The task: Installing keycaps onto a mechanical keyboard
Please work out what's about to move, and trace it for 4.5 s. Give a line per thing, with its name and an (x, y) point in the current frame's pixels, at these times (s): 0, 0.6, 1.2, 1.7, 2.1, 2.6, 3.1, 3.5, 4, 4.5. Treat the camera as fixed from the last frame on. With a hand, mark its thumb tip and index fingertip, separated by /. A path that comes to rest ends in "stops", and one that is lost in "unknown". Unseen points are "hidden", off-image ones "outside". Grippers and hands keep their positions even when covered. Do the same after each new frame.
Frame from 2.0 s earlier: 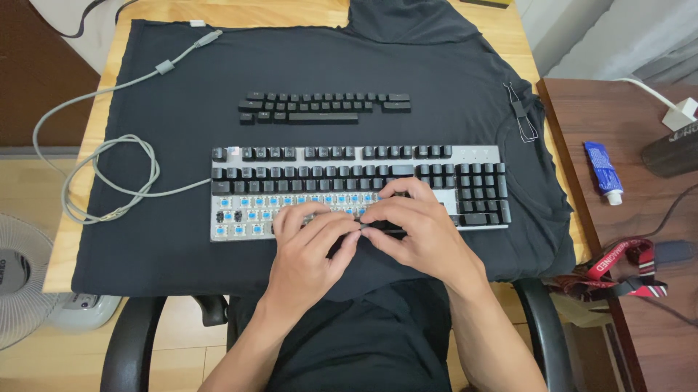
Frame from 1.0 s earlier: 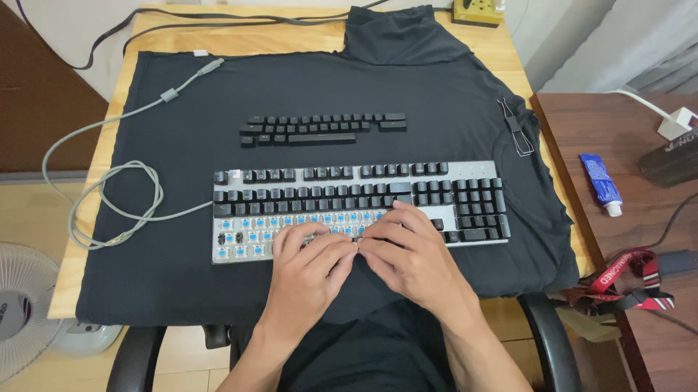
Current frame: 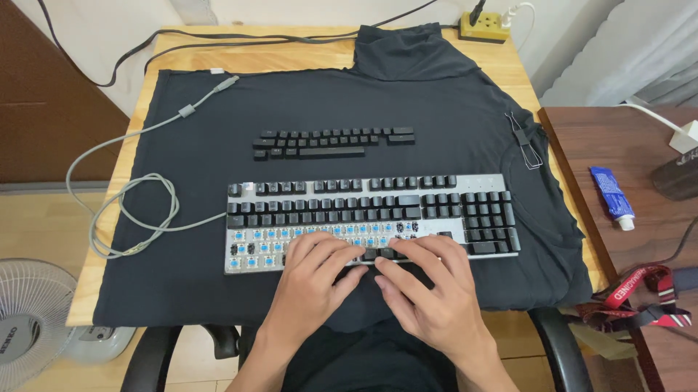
right hand: (380, 276)/(380, 261) (368, 272)/(369, 256) (372, 279)/(372, 259) (388, 274)/(393, 250) (370, 274)/(375, 255) (371, 278)/(372, 261) (375, 284)/(389, 283) (370, 279)/(375, 254) (372, 267)/(376, 274) (355, 212)/(361, 212)

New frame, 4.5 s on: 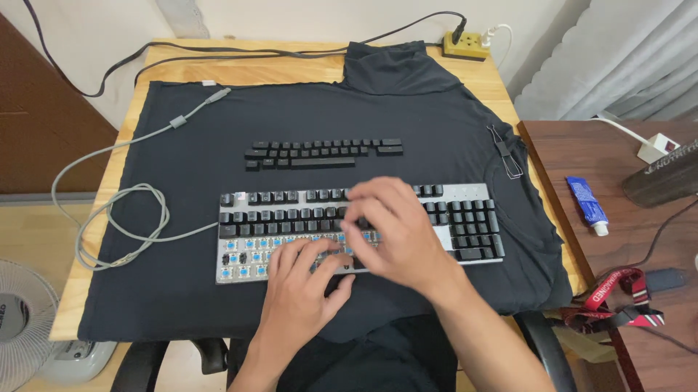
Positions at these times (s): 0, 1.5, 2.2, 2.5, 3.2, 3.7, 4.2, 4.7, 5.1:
long black spacebar keycap: (323, 162) (322, 165) (314, 210) (310, 249) (314, 263) (314, 266) (313, 265) stops
left hand: (349, 274)/(347, 264) (349, 276)/(346, 264) (302, 248)/(280, 235) (293, 262)/(284, 234) (284, 275)/(282, 264) (284, 281)/(283, 271) (283, 275)/(282, 276) (274, 265)/(274, 265) (272, 266)/(246, 220)
right hand: (347, 220)/(353, 221) (352, 173)/(350, 170) (351, 221)/(352, 219) (347, 257)/(345, 248) (348, 271)/(344, 265) (347, 270)/(346, 266) (344, 269)/(348, 271) (343, 269)/(345, 269) (347, 264)/(345, 267)

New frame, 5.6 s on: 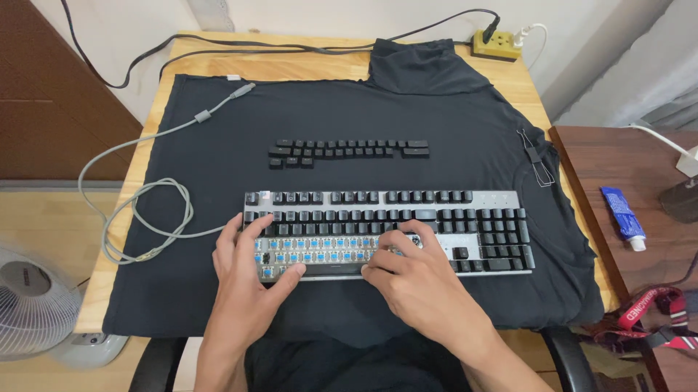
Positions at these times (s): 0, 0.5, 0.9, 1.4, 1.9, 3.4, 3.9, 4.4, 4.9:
left hand: (299, 268)/(273, 220) (296, 269)/(257, 217) (310, 273)/(281, 237) (317, 280)/(313, 276) (313, 279)/(310, 280) (313, 282)/(310, 285) (312, 285)/(310, 275) (279, 279)/(267, 262) (279, 276)/(258, 258)
right hand: (376, 267)/(370, 273) (371, 277)/(365, 272) (369, 289)/(365, 275) (366, 291)/(359, 276) (350, 294)/(347, 281) (339, 301)/(340, 276) (342, 301)/(338, 278) (357, 308)/(353, 288) (348, 309)/(344, 292)

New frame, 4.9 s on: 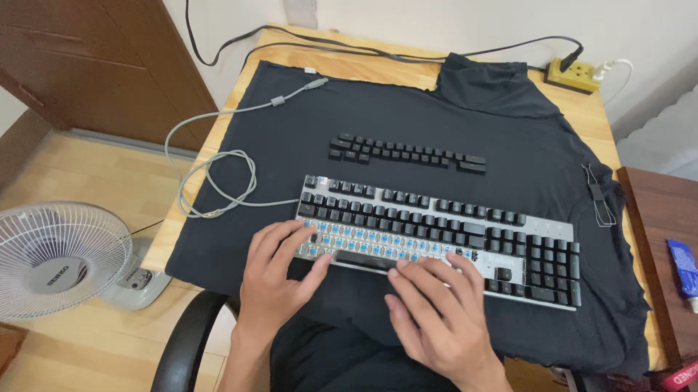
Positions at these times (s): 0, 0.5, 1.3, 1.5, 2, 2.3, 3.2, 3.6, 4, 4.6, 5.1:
small black keycap: (363, 158) (363, 158) (363, 158) (363, 158) (363, 158) (363, 158) (364, 157) (365, 161) (366, 164) (357, 187) (329, 248)
left hand: (327, 252)/(313, 230) (332, 255)/(316, 227) (332, 254)/(320, 232) (331, 254)/(320, 234) (331, 252)/(320, 233) (332, 252)/(320, 233) (332, 253)/(320, 233) (332, 253)/(320, 233) (332, 252)/(321, 233) (325, 247)/(321, 233) (317, 241)/(312, 222)
right hand: (390, 293)/(390, 276) (370, 296)/(369, 276) (412, 308)/(412, 295) (391, 299)/(392, 281) (384, 269)/(385, 256) (376, 241)/(375, 226) (363, 163)/(364, 155) (368, 165)/(367, 171) (372, 166)/(368, 170) (360, 190)/(357, 186) (335, 252)/(330, 247)

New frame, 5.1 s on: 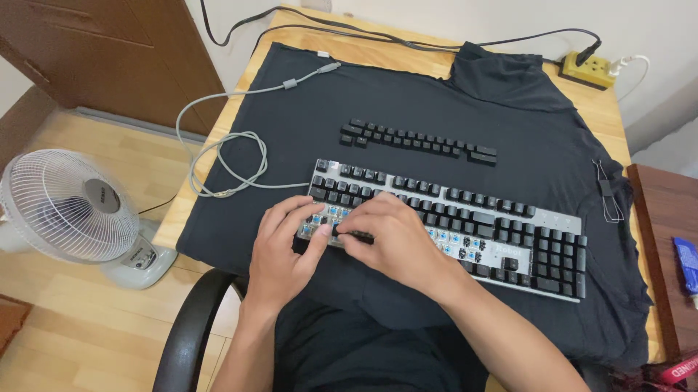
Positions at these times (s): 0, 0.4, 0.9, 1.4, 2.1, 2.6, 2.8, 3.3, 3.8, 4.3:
left hand: (326, 226)/(321, 208) (326, 231)/(322, 205) (323, 237)/(326, 207) (325, 244)/(328, 207) (325, 250)/(323, 209) stops
right hand: (343, 238)/(338, 233) (337, 242)/(335, 241) (333, 240)/(336, 239) (344, 242)/(338, 236) (356, 282)/(352, 261) (327, 275)/(331, 236) (331, 270)/(330, 231) (338, 287)/(336, 249) (347, 289)/(349, 247) (324, 277)/(332, 235)

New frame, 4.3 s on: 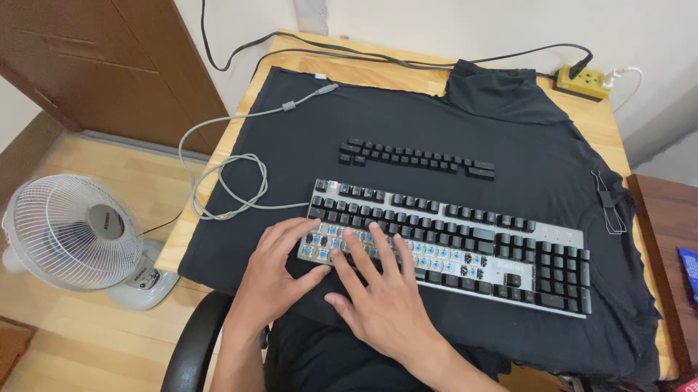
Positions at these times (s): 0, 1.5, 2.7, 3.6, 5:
small black keycap with logo: (359, 160) (359, 160) (359, 160) (367, 165) (319, 251)
left hand: (325, 267)/(320, 222) (324, 267)/(319, 222) (323, 268)/(317, 220) (325, 268)/(319, 222) (313, 243)/(313, 217)
right hand: (326, 295)/(333, 253) (334, 292)/(342, 245) (367, 164)/(361, 155) (373, 172)/(371, 161) (322, 252)/(323, 253)

